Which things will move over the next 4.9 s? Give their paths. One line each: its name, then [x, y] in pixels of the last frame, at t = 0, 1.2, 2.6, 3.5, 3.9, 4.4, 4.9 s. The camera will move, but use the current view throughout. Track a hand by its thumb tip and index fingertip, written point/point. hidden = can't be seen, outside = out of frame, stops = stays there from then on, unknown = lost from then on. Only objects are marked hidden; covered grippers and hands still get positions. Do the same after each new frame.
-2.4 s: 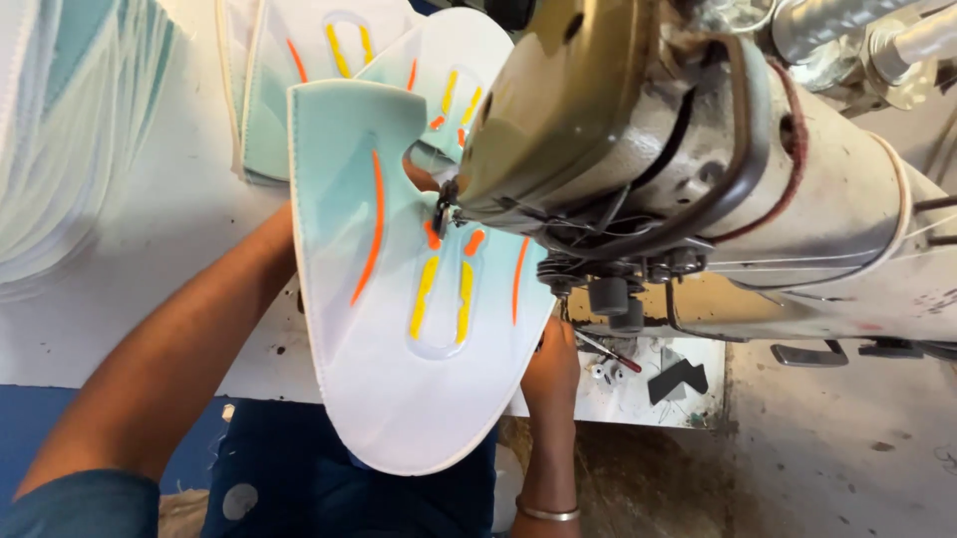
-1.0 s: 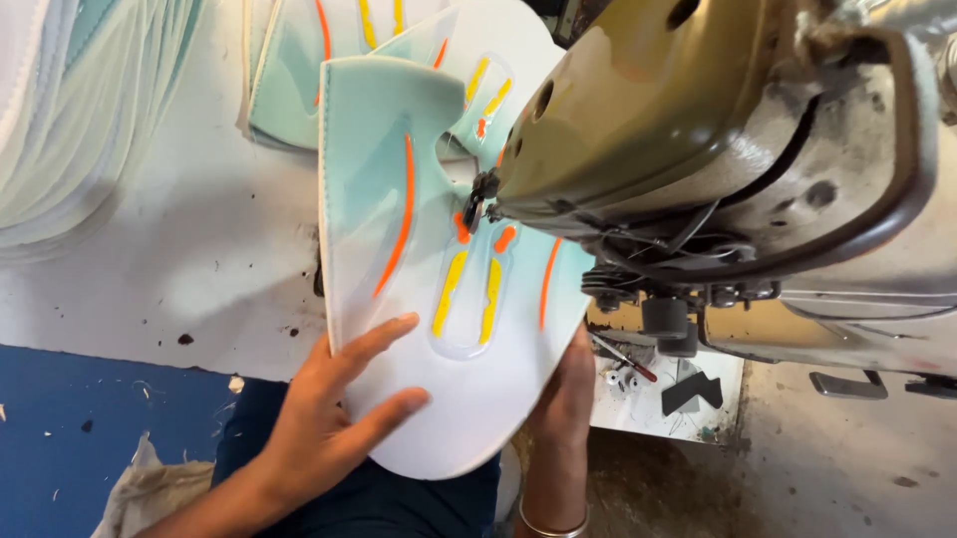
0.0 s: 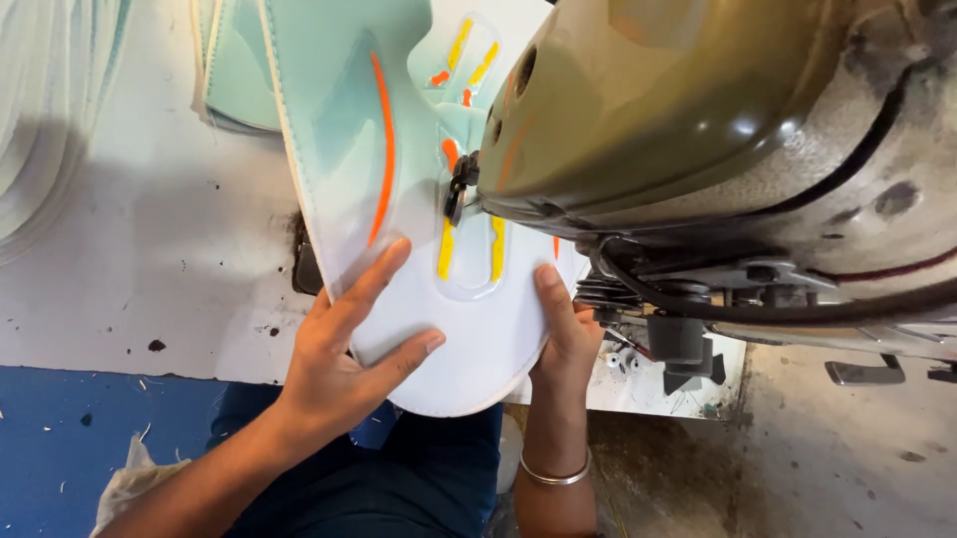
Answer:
white and mint shoe upper with orange and yellow stripes: [470, 224] [477, 157] [509, 210] [501, 206] [483, 189] [392, 323] [382, 322]
left hand: [434, 341]/[399, 247] [449, 266]/[421, 161] [406, 209]/[417, 174] [373, 131]/[300, 31] [426, 227]/[409, 198] [332, 411]/[308, 383] [431, 263]/[396, 190]
right hand: [547, 274]/[532, 273] [569, 228]/[563, 205] [623, 293]/[595, 275] [835, 431]/[810, 403] outside outside [512, 341]/[516, 338]

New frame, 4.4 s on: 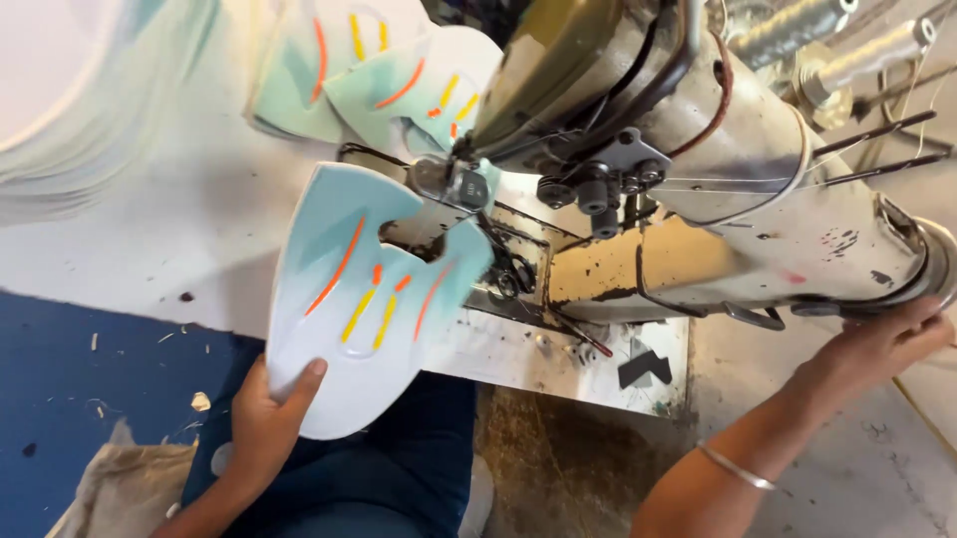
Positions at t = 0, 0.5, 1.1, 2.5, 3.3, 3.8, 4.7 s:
small silver bobbin cover cap: [429, 175] [427, 180] [424, 188] hidden hidden [426, 189] [511, 284]
left hand: [321, 367]/[300, 350] [421, 206]/[405, 146] [396, 199]/[414, 185] [260, 279]/[244, 274] [265, 277]/[252, 272] [261, 272]/[246, 263] [421, 188]/[419, 158]
right hand: [919, 310]/[911, 294] [473, 321]/[476, 323] [449, 333]/[456, 342] [444, 210]/[430, 190] [454, 202]/[444, 187] [427, 200]/[437, 181] [508, 289]/[511, 279]

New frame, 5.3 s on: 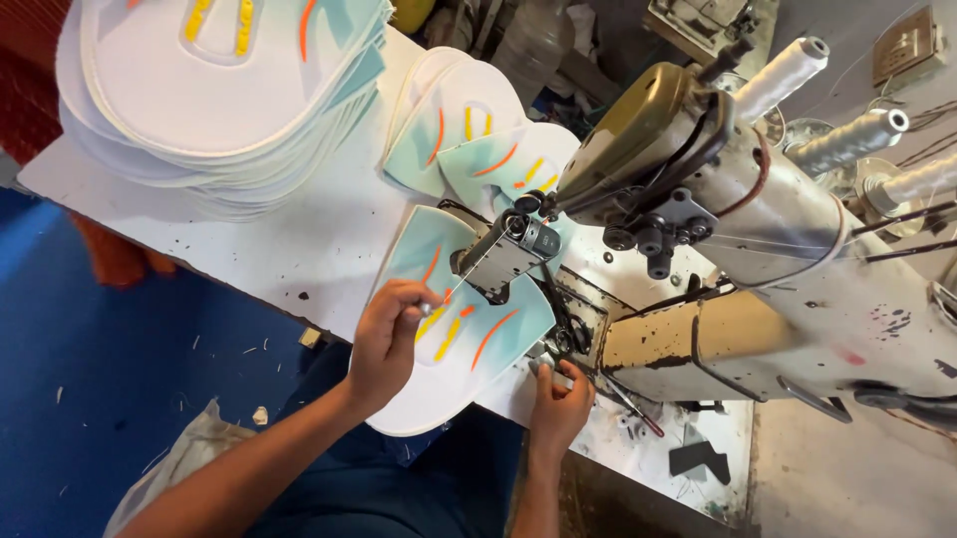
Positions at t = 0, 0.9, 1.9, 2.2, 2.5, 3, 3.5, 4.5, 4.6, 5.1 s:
small metal bobbin with white thread: [426, 308] [450, 385] [421, 499] [447, 494] [434, 517] [432, 390] hidden hidden hidden hidden
left hand: [421, 305]/[428, 301] [436, 374]/[457, 390] [446, 430]/[455, 441] [458, 453]/[465, 470] [456, 491]/[455, 502] [438, 405]/[453, 397] [451, 199]/[463, 206] [390, 255]/[396, 266] [340, 240]/[345, 246] [331, 235]/[331, 240]
right hand: [547, 365]/[564, 362] [465, 423]/[463, 427] [488, 422]/[473, 433] [498, 440]/[486, 449] [524, 433]/[512, 441] [548, 396]/[534, 402] [506, 242]/[517, 258] [476, 389]/[493, 390] [489, 406]/[501, 385] [494, 232]/[502, 225]

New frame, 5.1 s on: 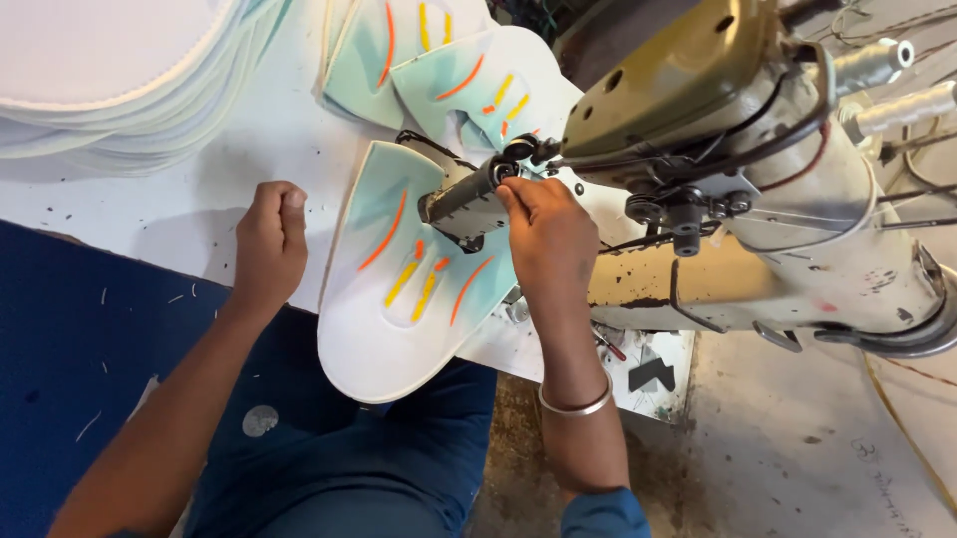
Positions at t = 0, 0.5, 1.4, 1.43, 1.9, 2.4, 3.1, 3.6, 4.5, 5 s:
left hand: [298, 193]/[296, 197] [294, 192]/[294, 192] [298, 194]/[297, 194] [298, 194]/[297, 194] [295, 193]/[294, 193] [301, 192]/[300, 192] [298, 191]/[297, 191] [294, 200]/[296, 204] [334, 201]/[332, 204] [340, 199]/[340, 191]
right hand: [501, 190]/[508, 180] [521, 287]/[524, 293] [503, 181]/[511, 178] [501, 179]/[509, 177] [508, 176]/[513, 177] [506, 187]/[522, 164] [573, 230]/[565, 226] [581, 274]/[587, 271] [597, 304]/[605, 293] [552, 248]/[565, 226]

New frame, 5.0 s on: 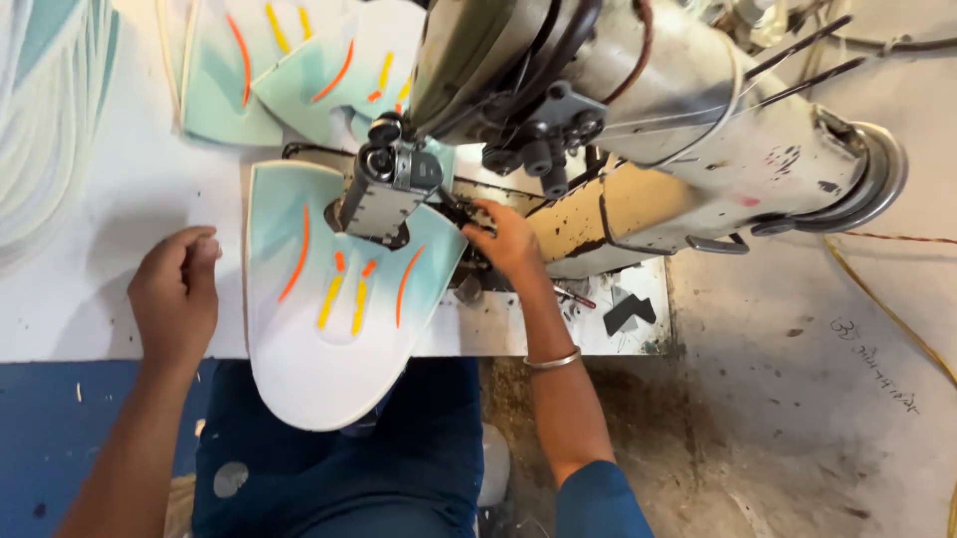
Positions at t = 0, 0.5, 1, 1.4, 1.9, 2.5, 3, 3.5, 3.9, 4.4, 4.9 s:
green-handled thread snips: hidden hidden [498, 237] [479, 220] [423, 181] [431, 190] [487, 265] [478, 309] [470, 306] [470, 305] [477, 253]
black-handled scissors: [471, 217] [504, 202] [489, 220] stops
left hand: [211, 238]/[211, 229] [206, 236]/[207, 233] [208, 250]/[203, 234] [219, 257]/[215, 233] [208, 253]/[198, 233] [204, 251]/[194, 234] [267, 183]/[261, 157] [381, 150]/[384, 150] [366, 142]/[362, 147] [330, 144]/[329, 137] [205, 277]/[198, 270]
right hand: [473, 224]/[480, 198] [465, 238]/[458, 212] [500, 238]/[510, 235] [476, 226]/[497, 225] [409, 194]/[451, 186] [419, 198]/[457, 201] [487, 267]/[505, 268] [478, 310]/[492, 311] [471, 310]/[487, 310] [471, 307]/[486, 307] [469, 260]/[491, 257]

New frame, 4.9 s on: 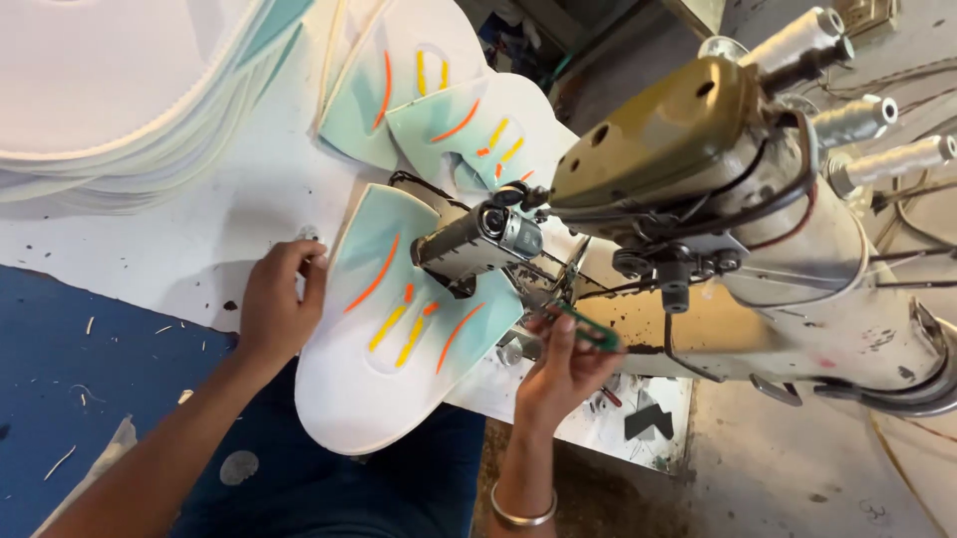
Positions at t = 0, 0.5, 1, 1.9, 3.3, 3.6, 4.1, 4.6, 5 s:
green-handled thread snips: [576, 318] [539, 245] [540, 253] [547, 255] [547, 250] [552, 246] [566, 257] [580, 271] [526, 351]
left hand: [319, 259]/[316, 250] [317, 267]/[314, 256] [319, 266]/[318, 256] [319, 269]/[320, 257] [319, 267]/[319, 254] [320, 267]/[319, 256] [321, 263]/[320, 252] [316, 258]/[313, 247] [476, 175]/[487, 163]
right hand: [568, 323]/[585, 326] [531, 254]/[567, 264] [531, 258]/[563, 269] [537, 259]/[569, 270] [540, 256]/[572, 265] [542, 251]/[568, 258] [555, 259]/[585, 263] [578, 279]/[591, 282] [530, 354]/[541, 355]

